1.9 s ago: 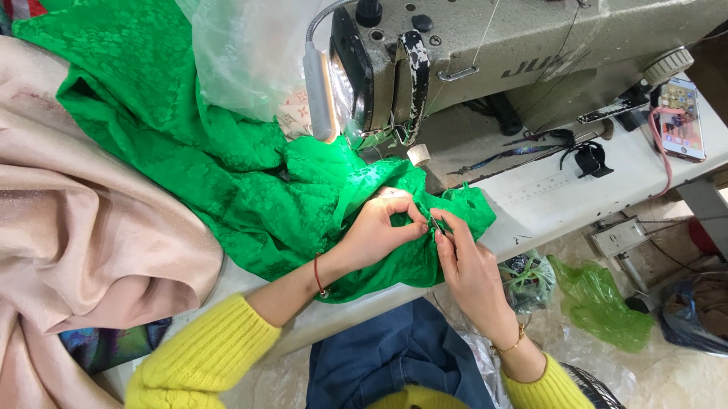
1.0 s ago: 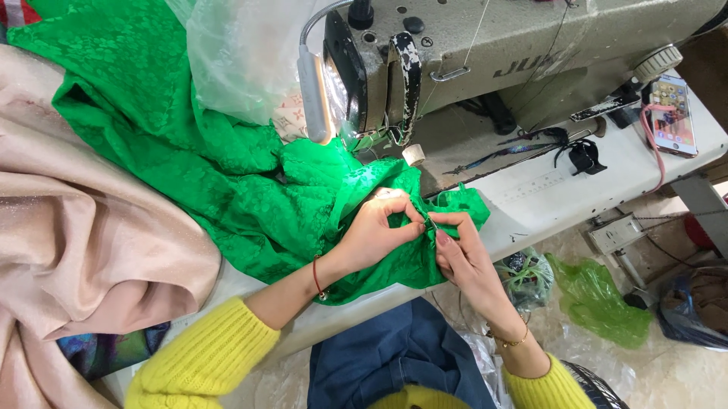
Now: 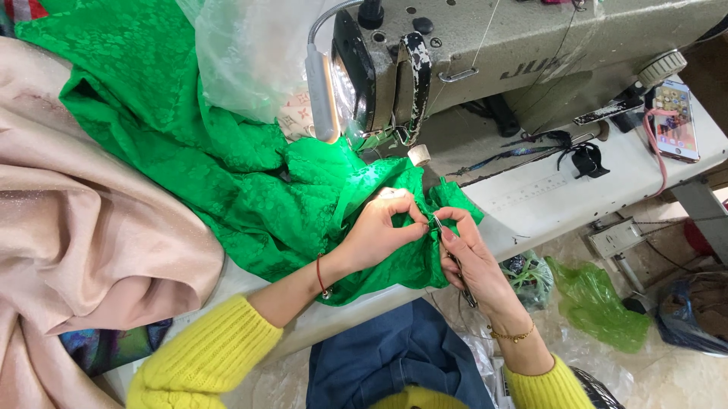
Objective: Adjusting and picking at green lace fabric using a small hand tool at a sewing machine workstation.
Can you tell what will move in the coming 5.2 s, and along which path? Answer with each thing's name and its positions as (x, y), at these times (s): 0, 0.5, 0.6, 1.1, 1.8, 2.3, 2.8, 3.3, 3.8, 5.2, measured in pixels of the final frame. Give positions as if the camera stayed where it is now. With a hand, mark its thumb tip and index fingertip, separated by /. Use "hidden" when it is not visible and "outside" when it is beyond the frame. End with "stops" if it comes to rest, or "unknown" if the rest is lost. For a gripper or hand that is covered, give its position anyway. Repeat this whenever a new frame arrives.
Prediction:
green lace fabric garment: (250, 182) (252, 181) (252, 181) (253, 181) (253, 180) (252, 180) (252, 180) (252, 180) (251, 187) (317, 195)
small metal thread snips: (456, 265) (456, 266) (456, 265) (457, 265) (457, 265) (458, 265) (458, 265) (458, 265) (465, 272) (477, 226)
left hand: (425, 228)/(421, 227) (426, 228)/(422, 228) (426, 229)/(422, 229) (425, 229)/(421, 229) (425, 230)/(422, 229) (428, 229)/(425, 228) (429, 231)/(425, 229) (429, 232)/(424, 230) (423, 236)/(419, 235) (412, 218)/(408, 220)
right hand: (447, 229)/(437, 216) (447, 230)/(437, 215) (446, 230)/(436, 216) (446, 229)/(438, 215) (445, 230)/(436, 215) (443, 231)/(437, 213) (441, 232)/(437, 216) (442, 232)/(437, 217) (460, 240)/(442, 218) (452, 223)/(452, 219)

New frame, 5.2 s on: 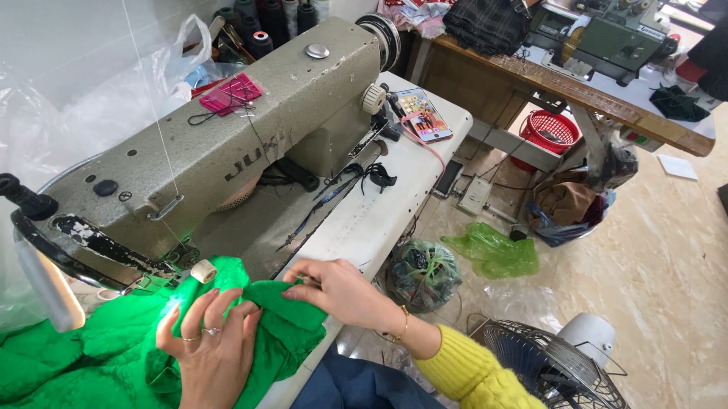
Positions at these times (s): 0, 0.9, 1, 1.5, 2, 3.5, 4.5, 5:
green lace fabric garment: (125, 358) (116, 377) (117, 379) (44, 386) (48, 388) (40, 392) stops
small metal thread snips: (309, 282) (320, 273) (325, 260) (331, 226) (334, 226) (274, 301) stops
left hand: (253, 309)/(251, 313) (266, 320)/(247, 330) (254, 312)/(259, 307) (244, 322)/(238, 317) (246, 314)/(236, 316) (250, 308)/(252, 304) (250, 308)/(242, 316) (252, 310)/(246, 316)
right hand: (284, 294)/(287, 289) (304, 316)/(308, 278) (307, 293)/(323, 268) (305, 244)/(317, 239) (305, 233)/(322, 231) (263, 310)/(248, 297) (269, 308)/(259, 303) (269, 307)/(260, 303)

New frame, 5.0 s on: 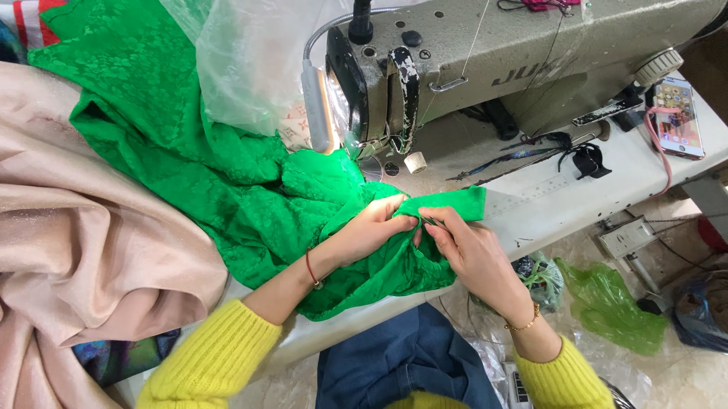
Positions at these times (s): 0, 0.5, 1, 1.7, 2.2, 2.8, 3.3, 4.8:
small metal thread snips: (439, 226) (438, 226) (438, 226) (441, 228) (466, 276) (470, 278) (472, 279) (491, 202)
left hand: (419, 223)/(414, 225) (409, 221)/(407, 224) (409, 221)/(409, 224) (412, 226)/(394, 229) (417, 228)/(395, 229) (415, 227)/(398, 231) (422, 232)/(407, 233) (415, 199)/(411, 216)
right hand: (430, 229)/(422, 220) (430, 229)/(422, 222) (430, 230)/(424, 222) (430, 227)/(425, 222) (425, 223)/(421, 219) (433, 218)/(428, 216) (432, 217)/(428, 216) (459, 203)/(462, 183)

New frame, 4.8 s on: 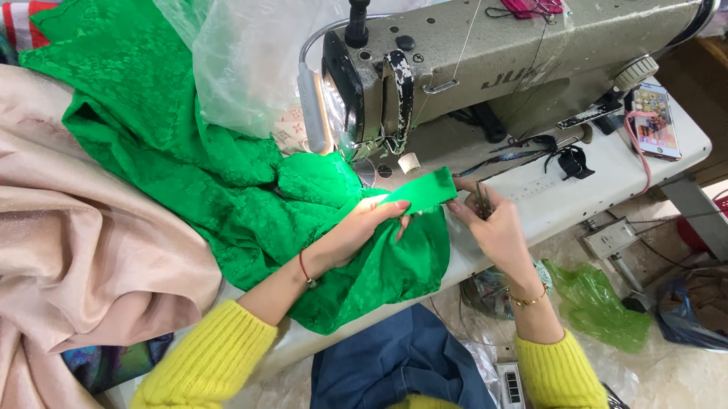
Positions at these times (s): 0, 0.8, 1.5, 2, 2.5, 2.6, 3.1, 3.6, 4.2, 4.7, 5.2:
green lace fabric garment: (250, 195) (255, 193) (318, 204) (319, 203) (319, 200) (308, 203) (255, 189) stops
small metal thread snips: (482, 203) (492, 211) (454, 253) (460, 245) (468, 215) (469, 215) (465, 219) (469, 213) (466, 213) (474, 200) (471, 203)
left hand: (409, 201)/(405, 217) (414, 215)/(428, 217) (420, 264)/(403, 249) (408, 261)/(409, 252) (426, 257)/(407, 254) (424, 241)/(402, 234) (419, 216)/(414, 200) (416, 213)/(416, 202) (422, 208)/(421, 207) (425, 216)/(419, 210) (427, 215)/(425, 216)
right hand: (451, 204)/(453, 185) (446, 222)/(469, 167) (434, 258)/(434, 254) (438, 269)/(431, 242) (448, 210)/(467, 232) (447, 210)/(475, 229) (433, 203)/(438, 218) (444, 195)/(453, 212) (440, 200)/(454, 219) stops

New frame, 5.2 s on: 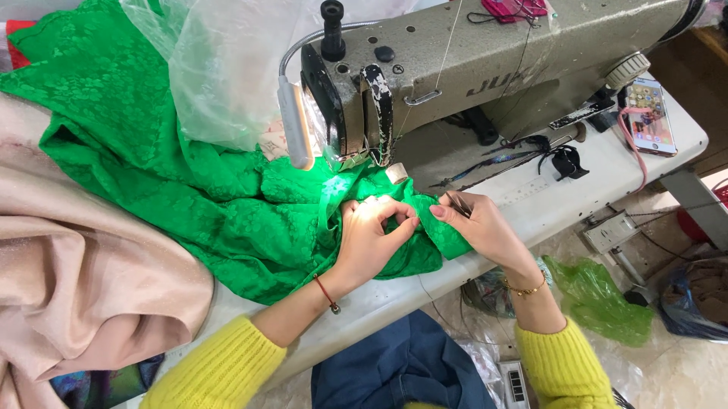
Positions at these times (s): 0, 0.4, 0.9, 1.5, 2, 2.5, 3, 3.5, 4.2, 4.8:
small metal thread snips: (462, 207) (465, 205) (478, 204) (441, 237) (441, 236) (442, 234) (456, 235) (463, 215) (458, 214) (439, 236)
right hand: (434, 206)/(443, 222) (437, 205)/(452, 223) (450, 196)/(470, 176) (434, 237)/(424, 214) (434, 235)/(425, 216) (433, 233)/(426, 215) (431, 227)/(435, 198) (443, 201)/(444, 228) (441, 205)/(442, 231) (434, 238)/(425, 215)

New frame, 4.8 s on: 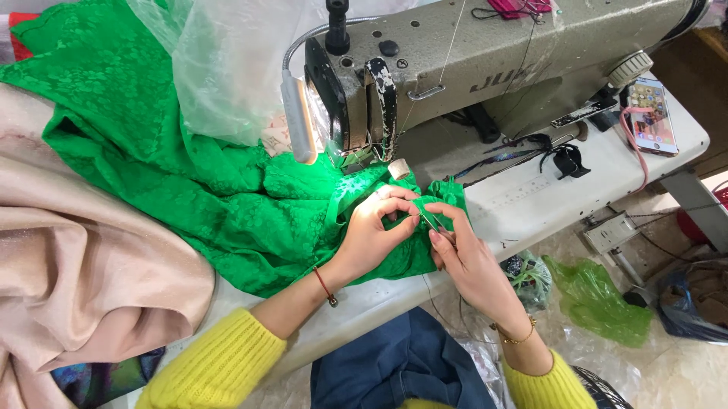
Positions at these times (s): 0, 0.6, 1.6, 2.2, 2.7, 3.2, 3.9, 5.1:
green lace fabric garment: (242, 200) (241, 200) (284, 208) (305, 203) (246, 199) (239, 198) stops
small metal thread snips: (441, 233) (441, 231) (437, 230) (444, 228) (440, 242) (439, 247) (461, 240) (494, 212)
left hand: (418, 217)/(418, 214) (418, 217)/(418, 214) (414, 217)/(415, 220) (412, 218)/(414, 219) (419, 217)/(417, 217) (418, 218)/(419, 216) (417, 219)/(418, 216) (412, 221)/(406, 189)
right hand: (436, 234)/(427, 212) (435, 231)/(426, 209) (434, 228)/(423, 211) (449, 222)/(426, 211) (447, 221)/(424, 208) (442, 220)/(425, 209) (431, 230)/(438, 205) (475, 203)/(476, 190)

